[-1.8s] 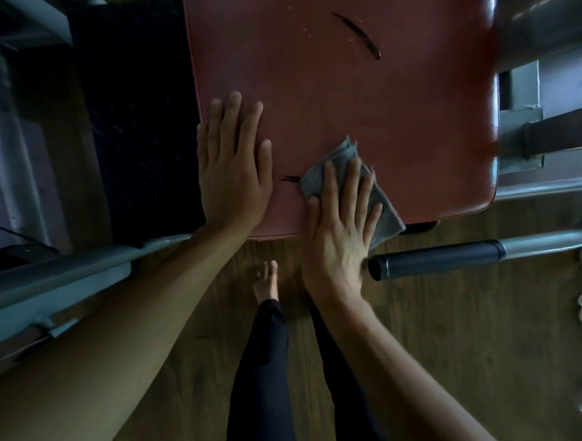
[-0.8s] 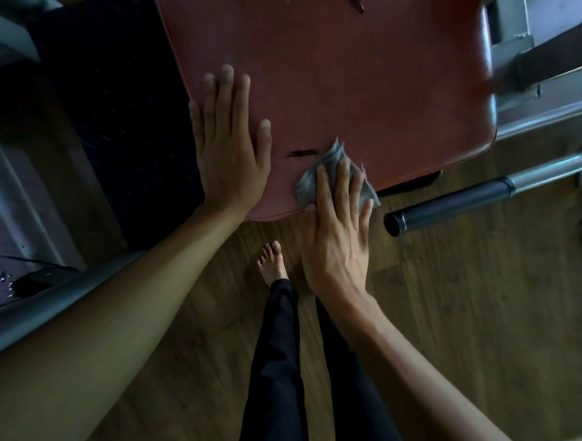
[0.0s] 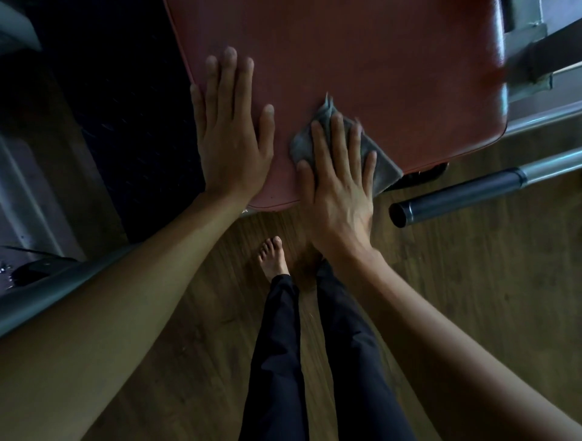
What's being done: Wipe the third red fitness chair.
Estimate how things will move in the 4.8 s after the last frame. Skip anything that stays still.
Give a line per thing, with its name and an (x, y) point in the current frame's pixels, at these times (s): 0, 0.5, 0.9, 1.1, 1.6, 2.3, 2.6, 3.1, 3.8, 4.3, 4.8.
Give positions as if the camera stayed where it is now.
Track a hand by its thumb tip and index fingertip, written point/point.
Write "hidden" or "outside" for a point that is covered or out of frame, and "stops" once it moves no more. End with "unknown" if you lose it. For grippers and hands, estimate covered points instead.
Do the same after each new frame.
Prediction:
gray cleaning cloth: (342, 150) (331, 173) (326, 164) (323, 169) (319, 156) (339, 106) (369, 91) (385, 75) (410, 34) (406, 45) outside
left hand: (264, 100)/(236, 58) (265, 100)/(238, 57) (260, 98)/(239, 57) (249, 96)/(239, 57) (249, 98)/(240, 60) (248, 95)/(241, 58) (253, 49)/(239, 12) (262, 33)/outside (266, 29)/outside (263, 18)/outside (264, 17)/outside
right hand: (309, 160)/(324, 121) (306, 197)/(318, 158) (297, 186)/(309, 146) (293, 187)/(304, 148) (286, 168)/(296, 128) (300, 107)/(326, 67) (335, 85)/(361, 49) (346, 95)/(360, 44) (375, 57)/(382, 11) (370, 70)/(383, 23) (364, 13)/outside

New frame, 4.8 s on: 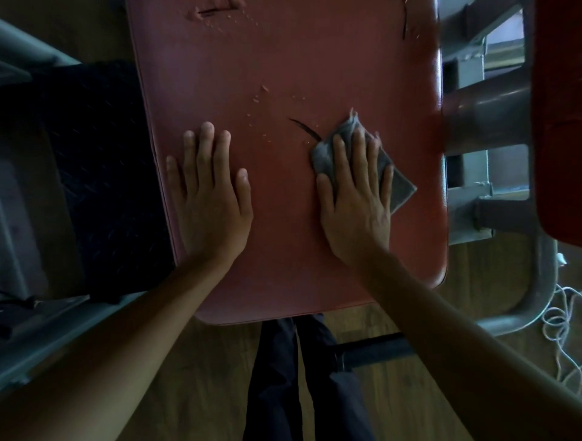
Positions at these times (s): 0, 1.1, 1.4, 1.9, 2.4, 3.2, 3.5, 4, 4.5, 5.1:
gray cleaning cloth: (360, 164) (356, 169) (355, 163) (340, 179) (351, 141) (341, 158) (340, 155) (328, 164) (326, 128) (326, 119)
left hand: (236, 168)/(215, 131) (236, 169)/(215, 132) (231, 160)/(200, 120) stops
right hand: (325, 176)/(344, 139) (324, 182)/(334, 145) (324, 177)/(333, 139) (309, 195)/(317, 158) (319, 154)/(327, 119) (311, 174)/(314, 139) (309, 171)/(311, 134) (299, 180)/(303, 143) (295, 146)/(303, 108) (295, 137)/(303, 98)

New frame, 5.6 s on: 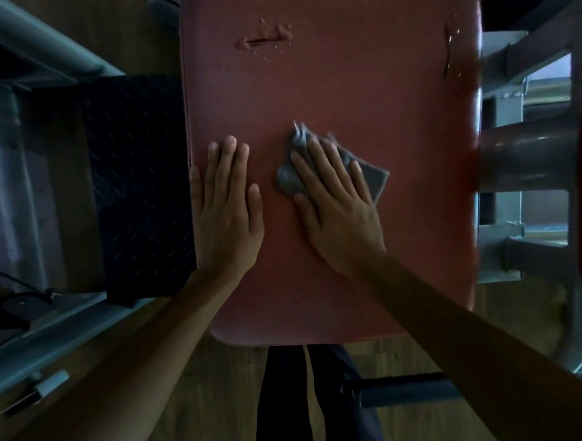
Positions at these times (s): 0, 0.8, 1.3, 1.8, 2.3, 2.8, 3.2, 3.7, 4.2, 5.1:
gray cleaning cloth: (327, 168) (356, 189) (456, 164) (465, 78) (461, 104) (464, 44) (468, 6) (439, 35) (435, 33) (323, 68)
left hand: (249, 183)/(235, 146) (249, 185)/(233, 145) (368, 133)/(365, 89) (391, 70)/(391, 19) (393, 73)/(394, 20) (392, 72)/(391, 21) (394, 72)/(393, 21) (377, 69)/(375, 24) (301, 134)/(294, 106) (258, 114)/(195, 67)
right hand: (304, 191)/(304, 153) (323, 212)/(333, 173) (417, 164)/(446, 133) (436, 87)/(458, 54) (431, 120)/(448, 88) (435, 54)/(454, 20) (443, 18)/outside (407, 55)/(414, 19) (406, 54)/(421, 18) (294, 89)/(296, 52)

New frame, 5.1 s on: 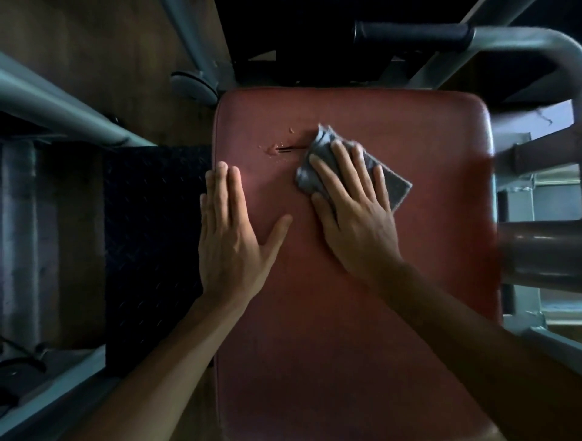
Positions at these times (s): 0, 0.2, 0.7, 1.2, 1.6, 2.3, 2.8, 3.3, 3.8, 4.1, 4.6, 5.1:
gray cleaning cloth: (348, 173) (355, 145) (333, 172) (318, 128) (314, 116) (306, 179) (402, 221) (469, 317) (496, 386) (486, 375) (482, 219) (473, 130)
left hand: (285, 212)/(227, 169) (286, 212)/(226, 169) (287, 212)/(226, 169) (286, 214)/(228, 173) (285, 214)/(228, 172) (250, 217)/(227, 172) (266, 219)/(246, 176) (389, 282)/(380, 234) (441, 286)/(434, 233) (441, 285)/(435, 232) (419, 197)/(419, 151) (423, 159)/(415, 115)
right hand: (321, 191)/(322, 156) (322, 160)/(327, 124) (307, 198)/(303, 161) (283, 145)/(286, 106) (283, 126)/(287, 91) (279, 204)/(278, 167) (371, 226)/(385, 193) (434, 318)/(453, 286) (489, 363)/(518, 346) (497, 351)/(516, 340) (480, 196)/(507, 187) (475, 111)/(495, 98)

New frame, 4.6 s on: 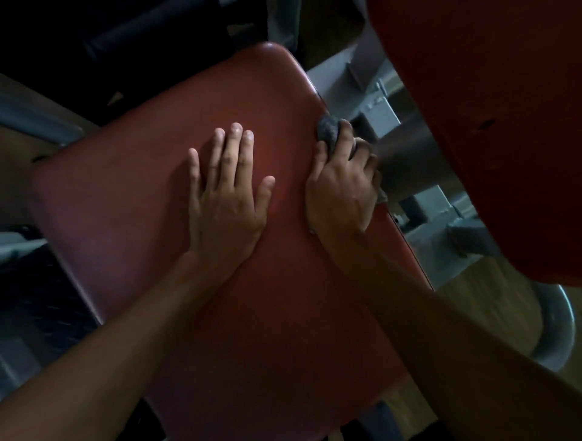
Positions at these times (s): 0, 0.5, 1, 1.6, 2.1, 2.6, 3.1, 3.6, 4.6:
gray cleaning cloth: (340, 159) (286, 82) (280, 82) (267, 91) (185, 123) (93, 169) (69, 177) (59, 173) (72, 238)
left hand: (266, 174)/(241, 132) (245, 138)/(218, 99) (291, 82)/(267, 55) (285, 74)/(261, 42) (195, 97)/(176, 79) (85, 142)/(78, 140) (38, 151)/(54, 165) (33, 159)/(62, 158) (51, 235)/(84, 234)
right hand: (321, 142)/(347, 118) (270, 65)/(287, 40) (321, 67)/(308, 59) (288, 108)/(308, 69) (220, 158)/(246, 118) (108, 220)/(134, 173) (102, 240)/(115, 194) (95, 251)/(100, 207) (117, 322)/(108, 279)

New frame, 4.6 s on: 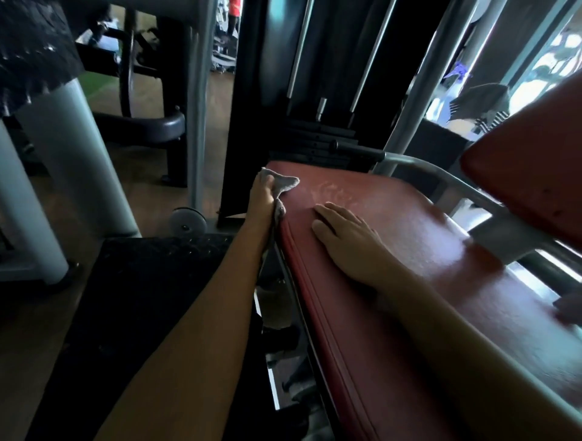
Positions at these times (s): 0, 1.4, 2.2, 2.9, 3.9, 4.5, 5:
gray cleaning cloth: (277, 189) (354, 373) (347, 367) (361, 399) (364, 413) (337, 339) outside
left hand: (273, 180)/(287, 190) (322, 330)/(296, 291) (330, 319)/(301, 283) (342, 352)/(305, 303) (343, 354)/(309, 306) (315, 309)/(297, 278) (348, 405)/(318, 352)
right hand: (314, 218)/(313, 199) (357, 257)/(344, 235) (354, 256)/(344, 236) (346, 256)/(343, 236) (359, 283)/(348, 257) stops

